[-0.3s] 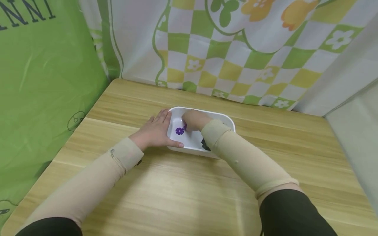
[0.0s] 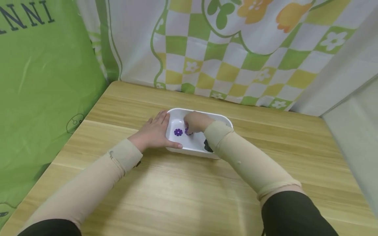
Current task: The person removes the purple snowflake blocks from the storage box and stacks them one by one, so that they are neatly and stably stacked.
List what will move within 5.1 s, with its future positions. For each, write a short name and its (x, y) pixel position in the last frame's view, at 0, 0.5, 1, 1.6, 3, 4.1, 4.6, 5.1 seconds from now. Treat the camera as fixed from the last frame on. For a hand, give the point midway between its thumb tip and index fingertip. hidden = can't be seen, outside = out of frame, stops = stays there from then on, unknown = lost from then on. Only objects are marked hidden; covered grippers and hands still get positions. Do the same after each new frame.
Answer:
purple snowflake block: (188, 131) (191, 128) (202, 122) (213, 123) (238, 128) (243, 142) stops
right hand: (191, 131) (196, 126) (208, 122) (219, 122) (244, 128) (248, 141) (247, 141) (241, 123)

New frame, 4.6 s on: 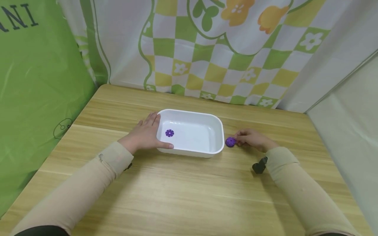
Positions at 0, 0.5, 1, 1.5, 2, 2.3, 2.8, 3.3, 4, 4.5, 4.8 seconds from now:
purple snowflake block: (169, 133) (169, 133) (169, 133) (169, 133) (169, 133) (169, 133) (171, 133) (179, 122) (193, 118) (208, 118) (217, 119)
right hand: (237, 139) (230, 122) (198, 113) (180, 122) (177, 127) (174, 133) (177, 130) (186, 122) (199, 119) (214, 118) (223, 119)

